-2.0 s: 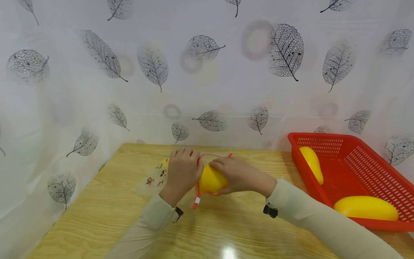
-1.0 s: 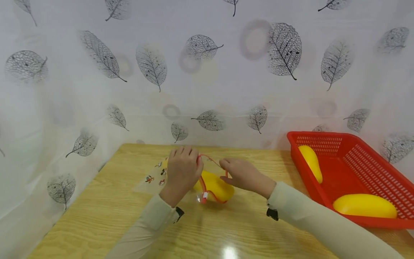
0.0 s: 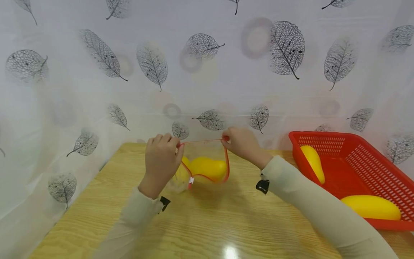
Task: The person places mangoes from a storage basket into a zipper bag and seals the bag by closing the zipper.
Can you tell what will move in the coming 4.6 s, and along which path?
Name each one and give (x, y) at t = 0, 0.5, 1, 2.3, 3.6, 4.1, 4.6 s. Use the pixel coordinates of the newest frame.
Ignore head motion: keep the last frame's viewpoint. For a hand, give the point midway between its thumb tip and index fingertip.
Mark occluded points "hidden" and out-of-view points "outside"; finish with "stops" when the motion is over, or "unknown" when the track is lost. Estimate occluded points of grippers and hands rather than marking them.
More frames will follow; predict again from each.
clear zipper bag with red trim: (193, 167) (191, 157) (190, 154) (200, 172) (200, 172) (200, 171) (195, 168)
yellow mango: (180, 171) (176, 179) (171, 183) hidden (156, 183) (155, 182) hidden
yellow mango: (207, 169) (204, 161) (200, 164) (202, 174) (198, 177) (197, 177) (192, 176)
left hand: (179, 146) (172, 129) (169, 122) (195, 164) (191, 162) (189, 161) (183, 154)
right hand: (223, 142) (221, 125) (218, 119) (222, 137) (277, 123) (309, 136) unknown

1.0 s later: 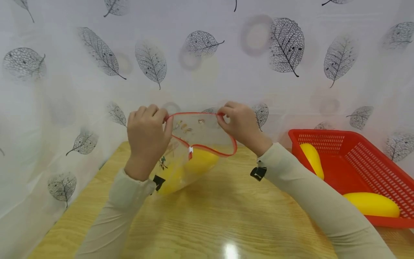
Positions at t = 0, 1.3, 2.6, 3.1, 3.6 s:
clear zipper bag with red trim: (189, 153) (199, 170) (199, 170) (199, 169) (194, 167)
yellow mango: (170, 182) hidden (155, 181) (154, 181) hidden
yellow mango: (199, 163) (201, 172) (197, 176) (197, 176) (192, 174)
left hand: (168, 121) (194, 163) (190, 160) (188, 159) (182, 153)
right hand: (217, 118) (221, 135) (276, 121) (309, 134) unknown

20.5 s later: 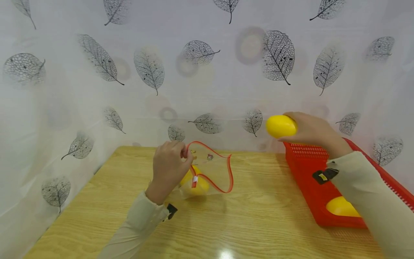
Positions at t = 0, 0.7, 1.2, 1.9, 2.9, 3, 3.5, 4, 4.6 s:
yellow mango: (286, 128) (266, 132) (251, 140) (233, 153) (218, 160) (217, 160) (217, 164) (217, 164) (213, 164)
right hand: (280, 128) (262, 132) (248, 141) (230, 154) (216, 160) (215, 161) (218, 165) (220, 164) (215, 164)

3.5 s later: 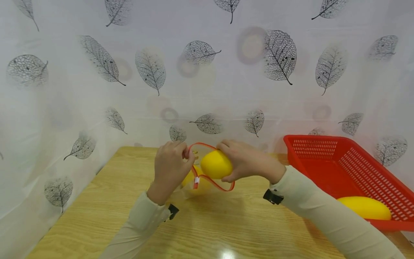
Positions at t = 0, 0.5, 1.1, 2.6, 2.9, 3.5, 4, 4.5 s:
clear zipper bag with red trim: (198, 176) (198, 176) (198, 175) (195, 173) (191, 169) (190, 166) (186, 165) (196, 168)
yellow mango: hidden hidden hidden (172, 187) (169, 188) (169, 189) (164, 193) (172, 194)
yellow mango: (195, 183) (195, 182) (195, 182) (197, 183) (196, 180) (188, 179) (183, 177) (191, 179)
yellow mango: (218, 165) (218, 164) (214, 164) (214, 176) (206, 166) (200, 166) (200, 168) (205, 168)
left hand: (187, 156) (186, 155) (187, 155) (181, 150) (175, 145) (178, 147) (171, 148) (184, 151)
right hand: (219, 165) (221, 164) (216, 165) (221, 153) (218, 142) (211, 136) (200, 131) (216, 132)

